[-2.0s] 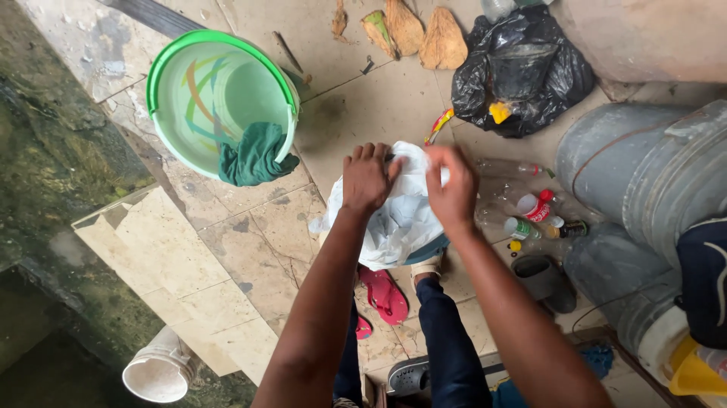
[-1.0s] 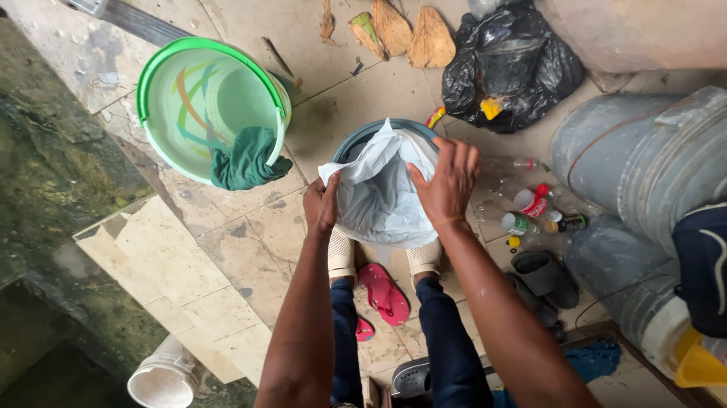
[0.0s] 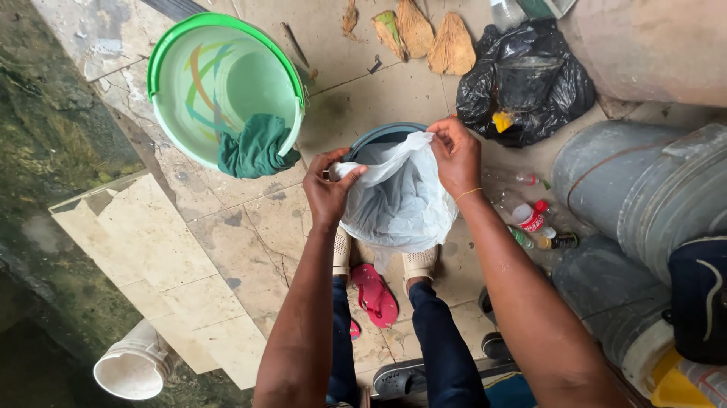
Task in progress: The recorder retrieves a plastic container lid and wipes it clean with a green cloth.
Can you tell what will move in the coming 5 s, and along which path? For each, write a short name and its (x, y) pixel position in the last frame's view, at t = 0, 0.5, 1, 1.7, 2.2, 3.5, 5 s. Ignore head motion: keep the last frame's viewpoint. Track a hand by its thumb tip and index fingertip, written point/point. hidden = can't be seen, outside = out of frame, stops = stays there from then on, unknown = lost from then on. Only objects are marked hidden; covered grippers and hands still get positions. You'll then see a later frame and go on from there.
white plastic bag: (395, 195) (390, 188) (400, 193) (406, 199) (399, 198) (374, 168) (405, 199)
small blue-gray bin: (395, 186) (395, 186) (406, 195) (404, 202) (398, 196) (377, 168) (402, 194)
left hand: (365, 168)/(347, 152) (348, 144)/(345, 150) (353, 153)/(355, 158) (366, 208)/(345, 198) (345, 210)/(340, 215) (373, 226)/(376, 219) (383, 147)/(375, 134)
right hand: (431, 135)/(433, 131) (431, 120)/(426, 113) (425, 126)/(438, 128) (420, 213)/(448, 216) (476, 189)/(476, 197) (418, 210)/(443, 202) (453, 153)/(452, 156)

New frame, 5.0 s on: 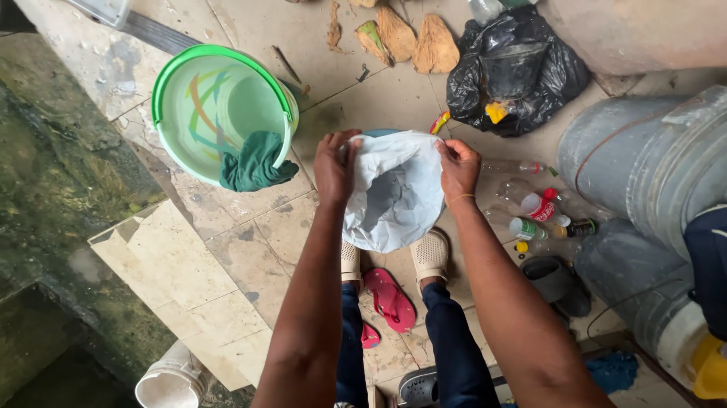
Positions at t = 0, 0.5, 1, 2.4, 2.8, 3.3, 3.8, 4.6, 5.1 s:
small blue-gray bin: (392, 187) (389, 202) (388, 202) hidden hidden hidden hidden hidden hidden
left hand: (360, 140)/(353, 130) (345, 157)/(346, 165) (320, 186)/(320, 194) unknown
right hand: (436, 141)/(437, 145) (420, 143)/(417, 150) (459, 168)/(453, 178) unknown

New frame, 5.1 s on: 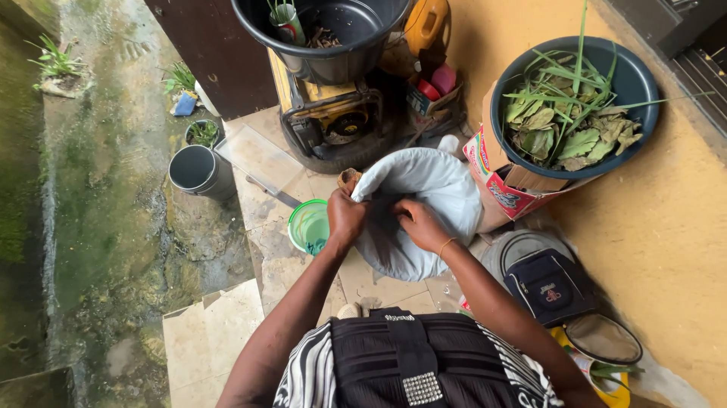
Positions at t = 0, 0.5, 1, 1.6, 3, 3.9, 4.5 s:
white plastic bag: (417, 212) (411, 215) (402, 210) (417, 220) (417, 217) (426, 218) (423, 221)
small blue-gray bin: (415, 212) (408, 215) (398, 212) (410, 220) (417, 220) (424, 219) (423, 221)
left hand: (372, 199)/(371, 187) (361, 205)/(363, 192) (352, 198)/(349, 198) (359, 210)/(358, 205) (368, 204)/(368, 190) (374, 202)/(369, 197) (382, 202)/(377, 199)
right hand: (400, 219)/(393, 211) (393, 230)/(389, 221) (396, 228)/(398, 227) (389, 209)/(384, 197) (422, 224)/(415, 222) (407, 217)/(397, 205) (388, 227)/(388, 217)

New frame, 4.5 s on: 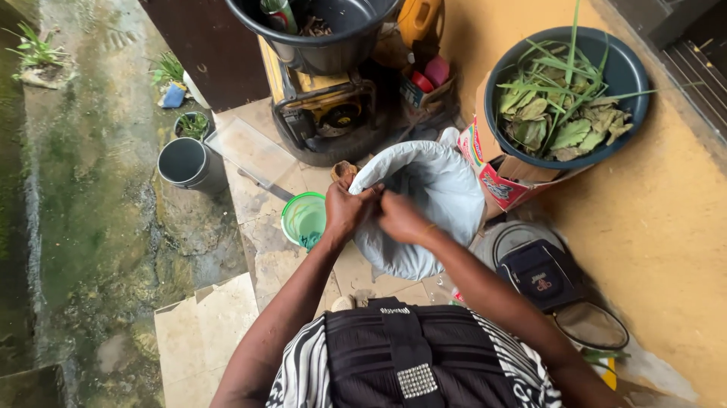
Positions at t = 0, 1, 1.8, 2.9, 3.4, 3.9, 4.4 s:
white plastic bag: (418, 209) (375, 151) (400, 198) (420, 224) (406, 239) (351, 263) (240, 282)
small blue-gray bin: (418, 209) (375, 153) (402, 198) (420, 224) (406, 239) (351, 263) (240, 282)
left hand: (377, 189)/(372, 187) (332, 178)/(331, 179) (347, 203)/(355, 197) (367, 222)/(368, 215) (355, 238)/(355, 229) (303, 269)/(303, 261) (195, 306)/(195, 299)
right hand: (383, 216)/(383, 206) (405, 210)/(404, 202) (496, 182)/(482, 168) (495, 189)/(484, 188) (480, 204)/(471, 203) (411, 227)/(402, 219) (308, 230)/(304, 229)

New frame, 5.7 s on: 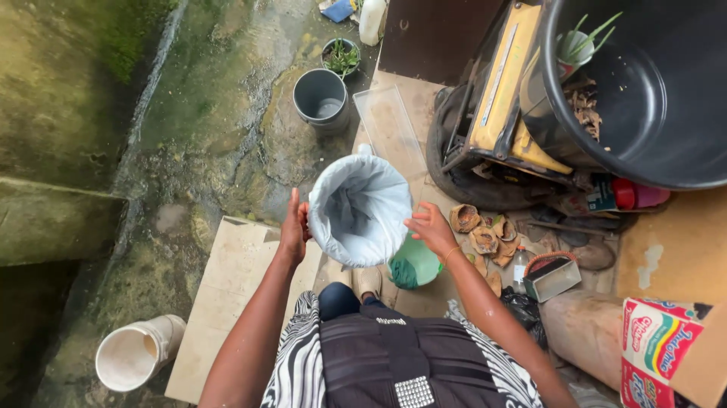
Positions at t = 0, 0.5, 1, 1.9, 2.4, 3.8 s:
white plastic bag: (360, 211) (356, 173) (357, 124) (363, 102) (354, 108) (385, 76)
small blue-gray bin: (360, 211) (360, 181) (361, 137) (363, 121) (352, 123) (383, 90)
clear rectangular plastic lid: (390, 130) (390, 130) (390, 130) (390, 130) (387, 134) (451, 146)
left hand: (292, 193)/(312, 214) (291, 137)/(310, 162) (280, 80)/(299, 94) (336, 119)/(330, 118) (339, 135)/(333, 133) (367, 103)/(360, 99)
right hand: (406, 221)/(419, 205) (397, 186)/(402, 185) (396, 144)/(402, 143) (392, 125)/(397, 122) (407, 126)/(409, 127) (440, 136)/(442, 137)

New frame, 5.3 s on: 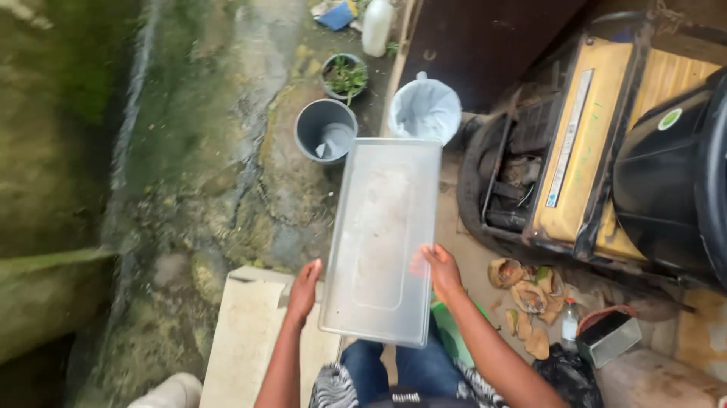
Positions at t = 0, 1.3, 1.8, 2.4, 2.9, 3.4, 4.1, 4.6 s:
clear rectangular plastic lid: (383, 240) (273, 260) (270, 269) (295, 217) (310, 214) (327, 216) (297, 276) (278, 262)
left hand: (317, 263)/(316, 262) (249, 294)/(255, 293) (221, 294)/(231, 294) (241, 309)/(247, 313) (237, 311)/(245, 312) (238, 312)/(249, 313) (273, 308)/(283, 303) (278, 314)/(279, 301)
right hand: (424, 252)/(421, 251) (335, 316)/(326, 279) (338, 282)/(323, 273) (347, 230)/(348, 218) (352, 236)/(351, 227) (358, 249)/(358, 238) (372, 292)/(341, 285) (386, 286)/(387, 269)

